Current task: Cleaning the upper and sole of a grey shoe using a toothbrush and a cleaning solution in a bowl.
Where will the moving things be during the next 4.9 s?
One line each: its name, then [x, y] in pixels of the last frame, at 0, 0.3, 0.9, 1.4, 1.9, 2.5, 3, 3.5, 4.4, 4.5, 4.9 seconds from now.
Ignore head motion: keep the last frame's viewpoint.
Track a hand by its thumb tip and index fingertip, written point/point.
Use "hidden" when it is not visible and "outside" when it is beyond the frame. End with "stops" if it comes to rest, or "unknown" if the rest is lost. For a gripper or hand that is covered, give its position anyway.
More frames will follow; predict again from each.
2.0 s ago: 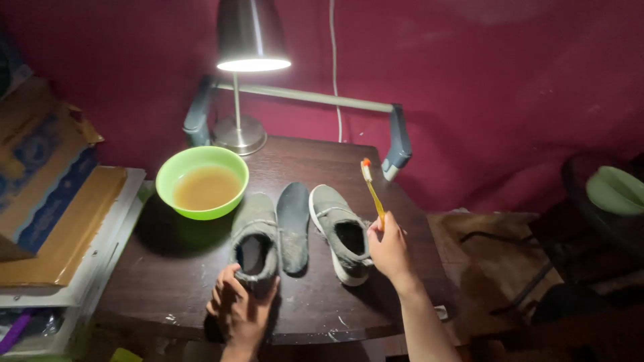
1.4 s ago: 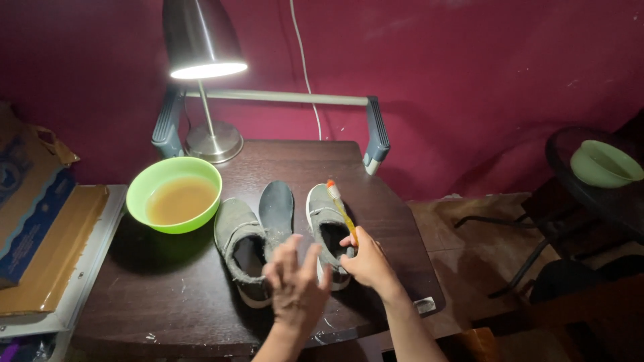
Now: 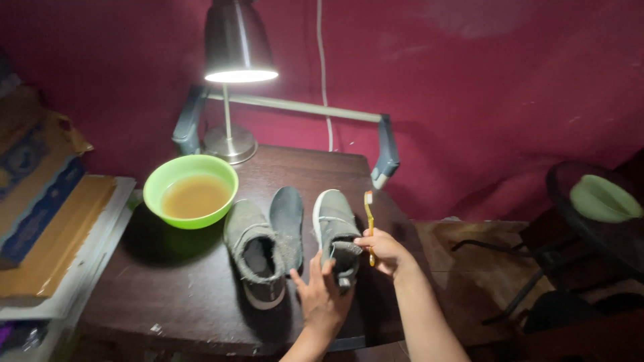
yellow toothbrush: [370, 225] [370, 227] [368, 229] [391, 248] [374, 209] [300, 222] [322, 224] [292, 227] [310, 257] [312, 261] [308, 268]
grey shoe with white sole: [255, 251] [255, 251] [255, 251] [255, 251] [255, 251] [255, 251] [255, 251] [252, 243] [248, 253] [245, 263] [245, 263]
dark grey insole with dusty heel: [344, 251] [348, 252] [347, 250] [366, 265] [346, 247] [295, 224] [294, 231] stops
left hand: [353, 281]/[333, 261] [351, 287]/[316, 246] [357, 276]/[309, 243] [362, 266]/[326, 240] [378, 288]/[320, 256] [326, 343]/[320, 314] [303, 270]/[336, 260] [282, 276]/[266, 265] [246, 265]/[253, 261] [206, 267]/[211, 260] [211, 283]/[203, 293]
right hand: [354, 242]/[368, 238] [357, 241]/[367, 238] [350, 247]/[364, 246] [371, 276]/[384, 276] [348, 253]/[362, 249] [292, 248]/[306, 247] [312, 258]/[330, 260] [289, 277]/[307, 254] [307, 279]/[321, 288] [314, 281]/[324, 293] [313, 288]/[320, 299]

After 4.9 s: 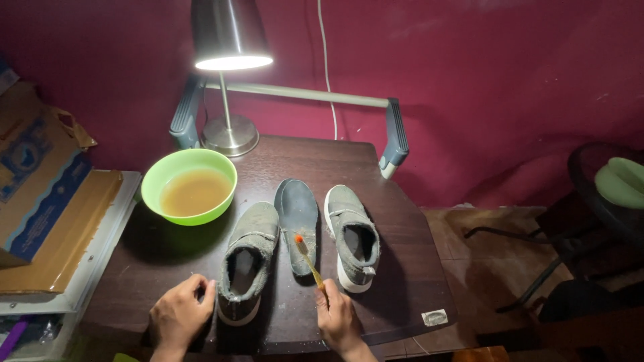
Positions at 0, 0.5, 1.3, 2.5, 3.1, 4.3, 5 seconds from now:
yellow toothbrush: [312, 268] [300, 277] [297, 278] [211, 189] [208, 190] [221, 188] [218, 184]
left hand: [212, 284]/[204, 294] [213, 285]/[206, 294] [214, 285]/[205, 293] [195, 289]/[192, 299] [197, 287]/[191, 299] stops
right hand: [317, 290]/[324, 301] [308, 299]/[319, 307] [306, 303]/[320, 309] [241, 195]/[224, 192] [232, 192]/[222, 192] [237, 195]/[231, 188] [249, 208]/[231, 188]

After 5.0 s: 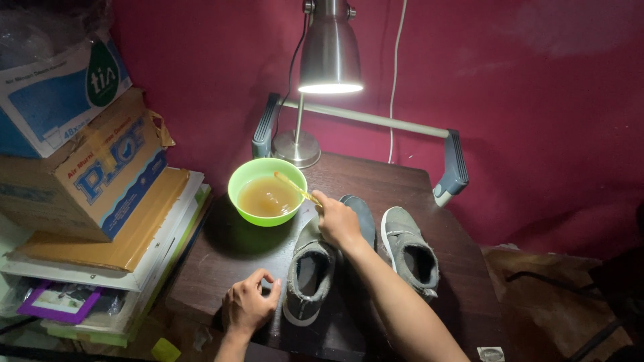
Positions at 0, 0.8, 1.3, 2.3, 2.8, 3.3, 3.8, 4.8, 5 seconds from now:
yellow toothbrush: [302, 191] [301, 190] [299, 195] [298, 190] [306, 179] [367, 242] [368, 281] [414, 283] [416, 285]
grey shoe with white sole: [310, 269] [310, 269] [310, 269] [310, 269] [310, 269] [310, 252] stops
dark grey insole with dusty heel: [362, 223] [362, 223] [362, 223] [362, 223] [362, 223] [362, 223] [362, 223] [366, 234] [367, 240]
left hand: [278, 282]/[270, 290] [278, 282]/[271, 288] [278, 281]/[271, 289] [278, 281]/[270, 289] [277, 276]/[290, 269] [335, 261]/[317, 279] [326, 266]/[317, 282] [378, 274]/[361, 244] [379, 279]/[359, 245]
right hand: [327, 216]/[312, 196] [328, 217]/[313, 196] [325, 215]/[316, 206] [319, 212]/[302, 192] [326, 205]/[309, 183] [371, 249]/[362, 244] [372, 289]/[361, 284] [408, 306]/[403, 282] [409, 307]/[405, 283]

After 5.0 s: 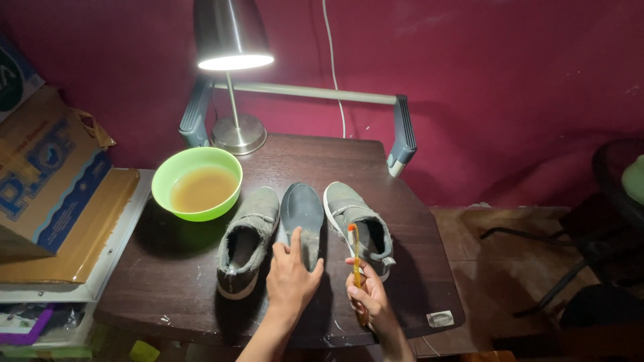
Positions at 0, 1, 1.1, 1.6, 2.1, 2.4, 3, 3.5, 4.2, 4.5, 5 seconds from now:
yellow toothbrush: [356, 263] [348, 254] [345, 254] [330, 226] [311, 261] [299, 270] [279, 239] [287, 252] [302, 258] [283, 281] [268, 268]
grey shoe with white sole: [248, 240] [248, 240] [248, 240] [250, 232] [252, 251] [246, 268] [246, 268] [244, 253] [238, 249] [237, 252] [229, 262]
dark grey insole: hidden [274, 247] [265, 235] stops
dark grey insole with dusty heel: [303, 224] [311, 261] [308, 261] [303, 237] stops
left hand: [321, 261]/[297, 230] [297, 291]/[288, 262] [292, 286]/[283, 256] [278, 253]/[257, 265] [238, 270]/[222, 282] [227, 282]/[213, 295] [229, 289]/[235, 288] [235, 275]/[229, 290] [217, 271]/[225, 258] [217, 278]/[221, 259] [199, 290]/[206, 274]
right hand: [348, 288]/[347, 263] [332, 270]/[340, 259] [328, 271]/[336, 263] [320, 247]/[332, 241] [318, 275]/[312, 260] [311, 289]/[301, 264] [255, 257]/[258, 253] [275, 266]/[272, 261] [286, 274]/[286, 284] [267, 305]/[266, 311] [255, 282]/[252, 292]

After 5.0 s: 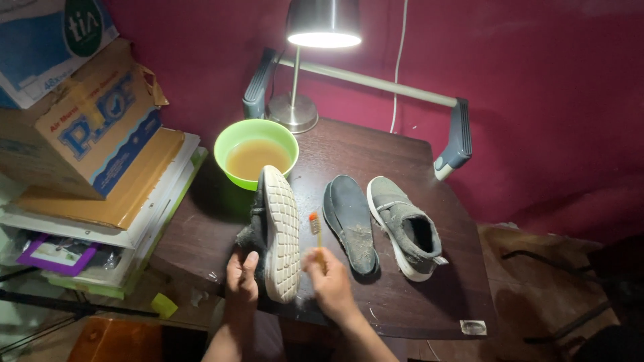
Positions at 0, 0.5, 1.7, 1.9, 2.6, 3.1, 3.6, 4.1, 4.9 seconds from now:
yellow toothbrush: [319, 244] [343, 219] [330, 240] [322, 260] [318, 208] [344, 230] [346, 220] [334, 227] [314, 274]
grey shoe with white sole: [274, 233] [277, 236] [269, 221] [265, 215] [262, 223] [287, 220] [279, 219] [288, 228] [301, 232]
left hand: [253, 253]/[258, 240] [254, 255]/[261, 240] [245, 246]/[240, 237] [245, 243]/[246, 231] [244, 251]/[248, 234] [289, 253]/[287, 255] [283, 252]/[280, 253] [289, 252]/[276, 266] [288, 244]/[274, 254]
right hand: [307, 255]/[300, 265] [333, 230]/[326, 240] [325, 251]/[320, 265] [305, 273]/[300, 269] [311, 217]/[319, 236] [311, 248]/[318, 228] [333, 234]/[332, 247] [324, 238]/[323, 222] [349, 297]/[314, 267]

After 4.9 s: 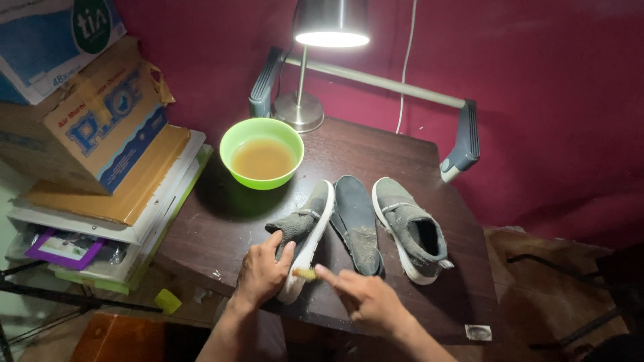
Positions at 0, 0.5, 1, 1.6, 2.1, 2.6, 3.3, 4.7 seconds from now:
yellow toothbrush: [317, 276] [323, 260] [335, 225] [339, 216] [352, 212] [331, 232] [323, 257] [346, 233]
grey shoe with white sole: [304, 233] [306, 235] [300, 239] [294, 241] [292, 243] stops
left hand: [291, 245]/[277, 255] [291, 245]/[278, 256] [284, 244]/[270, 256] [276, 246]/[261, 258] [272, 246]/[255, 259] [266, 247]/[277, 238] [271, 249]/[296, 246] [291, 303]/[279, 272]
right hand: [352, 300]/[317, 268] [347, 275]/[324, 253] [368, 257]/[339, 223] [360, 245]/[344, 211] [366, 239]/[357, 207] [333, 262]/[339, 228] [343, 270]/[316, 254] [360, 263]/[351, 228]

